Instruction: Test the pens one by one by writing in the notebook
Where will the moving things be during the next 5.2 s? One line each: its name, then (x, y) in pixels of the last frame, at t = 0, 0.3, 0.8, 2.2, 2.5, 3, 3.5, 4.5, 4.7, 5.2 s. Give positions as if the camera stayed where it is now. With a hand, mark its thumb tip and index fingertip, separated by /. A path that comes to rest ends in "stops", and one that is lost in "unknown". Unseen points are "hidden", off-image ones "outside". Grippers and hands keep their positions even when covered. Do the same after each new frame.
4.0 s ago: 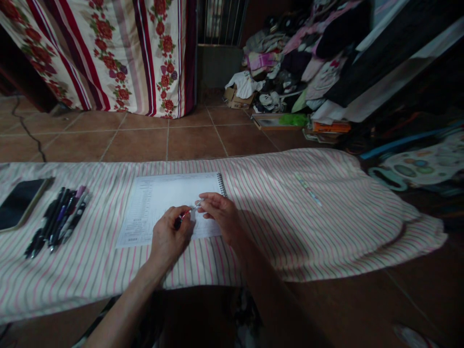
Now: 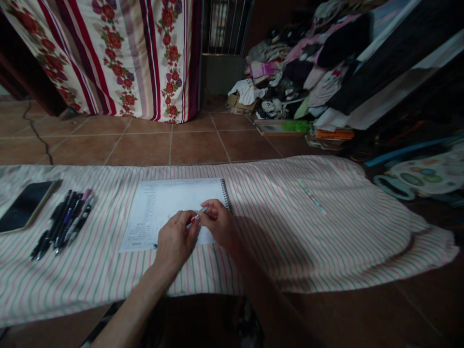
right hand: (199, 214)/(201, 207) (195, 215)/(198, 208) (199, 210)/(198, 202) (199, 214)/(198, 220) (200, 211)/(197, 215) (200, 213)/(197, 207) (199, 214)/(197, 213) (207, 203)/(199, 213) (201, 209)/(199, 205) (202, 213)/(197, 209)

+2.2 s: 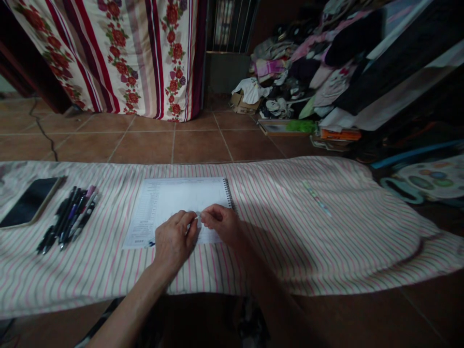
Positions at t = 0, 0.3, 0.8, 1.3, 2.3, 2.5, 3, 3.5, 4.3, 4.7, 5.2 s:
left hand: (195, 220)/(196, 218) (194, 219)/(196, 219) (194, 218)/(196, 220) (193, 220)/(195, 219) (196, 219)/(197, 221) (198, 218)/(198, 222) (199, 218)/(199, 221) (198, 217)/(199, 219) (197, 217)/(198, 219) (193, 212)/(193, 215) (191, 211)/(190, 212)
right hand: (202, 214)/(201, 220) (203, 210)/(200, 214) (204, 212)/(201, 206) (202, 214)/(201, 212) (211, 202)/(202, 212) (204, 209)/(202, 204) (205, 213)/(200, 208) (203, 211)/(200, 209) (202, 210)/(202, 213) (196, 219)/(204, 197) (190, 228)/(199, 198)

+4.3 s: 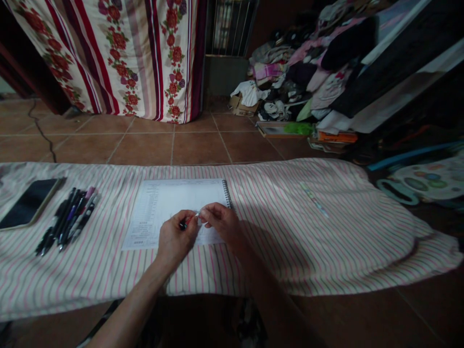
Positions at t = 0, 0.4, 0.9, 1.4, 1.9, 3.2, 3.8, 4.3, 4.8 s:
blue and red pen: (184, 223) (181, 221) (180, 220) (182, 222) (184, 224) (185, 224) (186, 222) (188, 219) (191, 211)
left hand: (196, 218)/(198, 220) (192, 213)/(193, 216) (190, 212)/(189, 212) (195, 214)/(194, 217) (197, 216)/(197, 220) (195, 218)/(197, 217) (193, 221)/(197, 216) (194, 218)/(198, 214) (193, 224)/(197, 225)
right hand: (201, 211)/(201, 214) (196, 219)/(203, 198) (190, 229)/(198, 199) (200, 211)/(198, 201) (201, 210)/(196, 203) (199, 208)/(199, 211) (200, 209)/(200, 210) (198, 213)/(199, 209) (203, 203)/(205, 203)

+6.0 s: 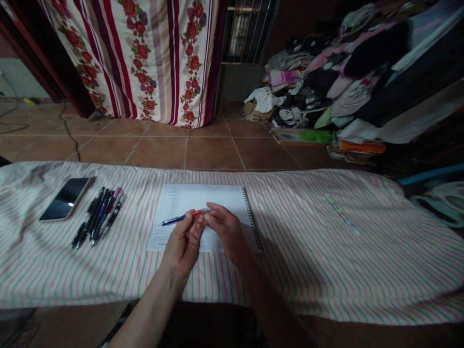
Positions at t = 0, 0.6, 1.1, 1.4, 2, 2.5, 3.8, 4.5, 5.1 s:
left hand: (192, 215)/(192, 211) (194, 215)/(196, 212) (197, 216)/(197, 212) (197, 215)/(198, 211) stops
right hand: (205, 214)/(206, 204) (210, 215)/(210, 206) (209, 216)/(208, 212) (209, 215)/(208, 214) (209, 216)/(208, 213) (212, 216)/(211, 209) stops

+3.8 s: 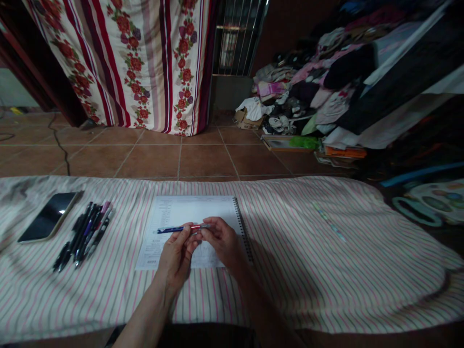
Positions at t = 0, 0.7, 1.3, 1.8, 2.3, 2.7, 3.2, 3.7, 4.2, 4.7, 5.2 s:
right hand: (202, 229)/(203, 222) (203, 228)/(202, 225) (203, 227)/(202, 224) (206, 229)/(205, 220) (205, 227)/(204, 226) (206, 225)/(205, 230) (209, 220)/(208, 231) (210, 221)/(208, 216) (210, 223)/(208, 221) (212, 221)/(211, 230) (209, 226)/(205, 221)

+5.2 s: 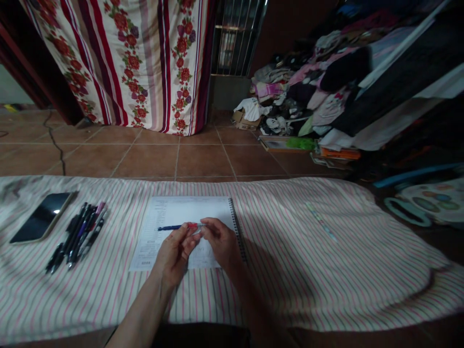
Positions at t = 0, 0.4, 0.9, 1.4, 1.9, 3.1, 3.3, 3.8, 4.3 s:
right hand: (204, 228)/(201, 223) (206, 225)/(203, 231) (206, 228)/(203, 222) (205, 229)/(202, 226) (206, 227)/(204, 227) (208, 226)/(206, 232) (208, 224)/(208, 237) (206, 229)/(203, 225) (208, 226)/(204, 222)

